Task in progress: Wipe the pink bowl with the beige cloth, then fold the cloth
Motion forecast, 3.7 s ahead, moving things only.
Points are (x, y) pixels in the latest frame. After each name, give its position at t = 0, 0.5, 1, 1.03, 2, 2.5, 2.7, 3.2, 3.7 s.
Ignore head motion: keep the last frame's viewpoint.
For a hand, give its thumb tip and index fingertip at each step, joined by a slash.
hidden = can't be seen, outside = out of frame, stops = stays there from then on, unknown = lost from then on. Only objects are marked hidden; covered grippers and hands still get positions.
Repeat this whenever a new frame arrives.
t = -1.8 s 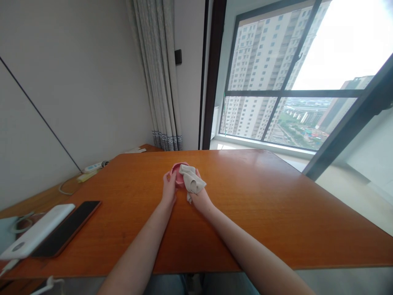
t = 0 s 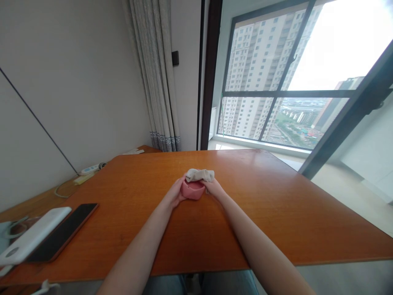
pink bowl: (193, 189) (195, 189) (186, 180) (185, 179) (183, 181) (187, 178) (186, 176) (197, 191) (194, 181)
beige cloth: (200, 175) (202, 175) (196, 177) (195, 177) (194, 175) (204, 175) (204, 174) (203, 174) (208, 173)
left hand: (186, 175)/(192, 176) (188, 177)/(195, 177) (185, 176)/(184, 172) (185, 175)/(182, 172) (178, 173)/(180, 169) (181, 172)/(185, 170) (183, 174)/(179, 168) (189, 178)/(195, 180) (186, 175)/(189, 175)

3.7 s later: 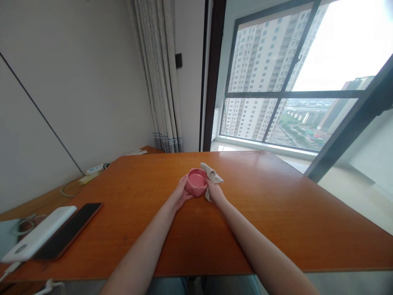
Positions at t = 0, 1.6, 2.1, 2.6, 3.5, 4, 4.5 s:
beige cloth: (211, 175) (208, 173) (212, 175) (211, 174) (210, 173) (210, 186) (213, 180)
left hand: (189, 176)/(192, 176) (191, 178)/(196, 180) (190, 177)/(187, 175) (185, 175)/(185, 173) (193, 181)/(194, 178) (189, 177)/(189, 175) (192, 178)/(195, 178)

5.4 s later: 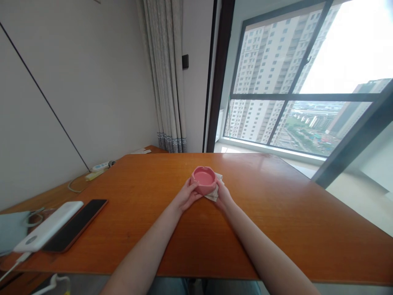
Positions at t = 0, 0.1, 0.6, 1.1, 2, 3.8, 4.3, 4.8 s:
pink bowl: (204, 180) (201, 179) (204, 181) (202, 182) (201, 180) (201, 183) (246, 171) (260, 178)
beige cloth: (216, 187) (212, 190) (217, 188) (217, 186) (216, 183) (195, 200) stops
left hand: (200, 183)/(198, 175) (200, 182)/(195, 175) (195, 178)/(198, 178) (197, 179)/(200, 179) (196, 179)/(197, 178) (193, 177)/(194, 180) (210, 204)/(209, 201) (206, 214)/(203, 201)

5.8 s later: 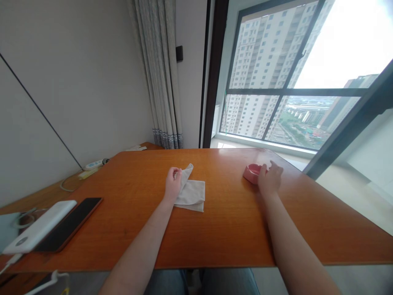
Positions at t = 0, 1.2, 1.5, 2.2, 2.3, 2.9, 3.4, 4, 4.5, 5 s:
beige cloth: (190, 192) (195, 180) (196, 181) (194, 182) (194, 182) (194, 182) (195, 183) (204, 197) (207, 192) (198, 191)
left hand: (180, 170)/(180, 172) (176, 182)/(176, 180) (175, 183)/(176, 182) (171, 181)/(169, 180) (172, 182)/(169, 181) (169, 182)/(169, 180) (191, 184)/(189, 182) (201, 192)/(200, 184) (198, 189)/(193, 179) (183, 185)/(174, 173)
right hand: (264, 165)/(270, 161) (217, 186)/(218, 184) (217, 183)/(219, 184) (221, 191)/(218, 190) (220, 193)/(218, 192) (219, 191)/(220, 193) (203, 189)/(205, 184) (202, 191)/(203, 181) (207, 185)/(213, 177) (218, 183)/(220, 174)

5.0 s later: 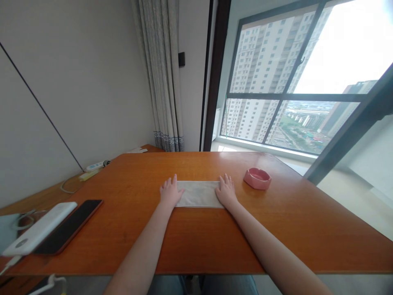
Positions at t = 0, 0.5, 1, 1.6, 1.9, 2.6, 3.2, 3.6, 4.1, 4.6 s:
beige cloth: (199, 193) (195, 193) (186, 189) (196, 186) (196, 187) (198, 189) (204, 194) (205, 199) (202, 200) (259, 199)
left hand: (183, 188)/(175, 176) (177, 184)/(173, 184) (161, 186)/(154, 174) (208, 195)/(213, 194) (206, 195)/(211, 187) (196, 190)/(193, 180) (202, 192)/(197, 182) (197, 191)/(193, 189) (193, 187)/(188, 189) (194, 189)/(195, 187)
right hand: (219, 187)/(220, 177) (205, 193)/(205, 186) (206, 193)/(209, 184) (207, 195)/(210, 186) (207, 196)/(210, 184) (202, 196)/(205, 184) (210, 188)/(212, 183) (210, 186)/(210, 185) (208, 191)/(211, 190) (267, 191)/(272, 179)

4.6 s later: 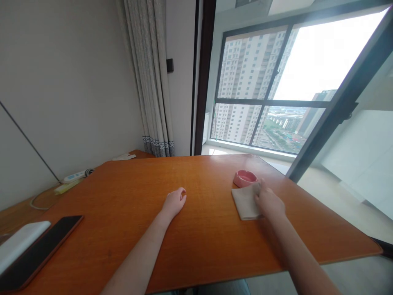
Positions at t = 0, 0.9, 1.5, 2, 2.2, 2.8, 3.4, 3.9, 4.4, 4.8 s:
pink bowl: (245, 179) (245, 179) (245, 179) (245, 179) (245, 179) (244, 178) (197, 180) (168, 177) (136, 186) (114, 192)
beige cloth: (248, 202) (270, 207) stops
left hand: (185, 196)/(186, 194) (186, 202)/(189, 201) (186, 203)/(190, 200) (186, 203)/(190, 201) (186, 203)/(187, 203) (184, 191)/(183, 196) (192, 197)/(197, 184) (172, 190)/(171, 183) unknown
right hand: (254, 193)/(259, 181) (184, 200)/(177, 194) (186, 200)/(178, 196) (185, 200)/(178, 196) (186, 197)/(180, 185) (236, 177)/(242, 179) (197, 191)/(198, 191) (199, 190)/(197, 178) (197, 195)/(196, 191) (212, 190)/(212, 186)

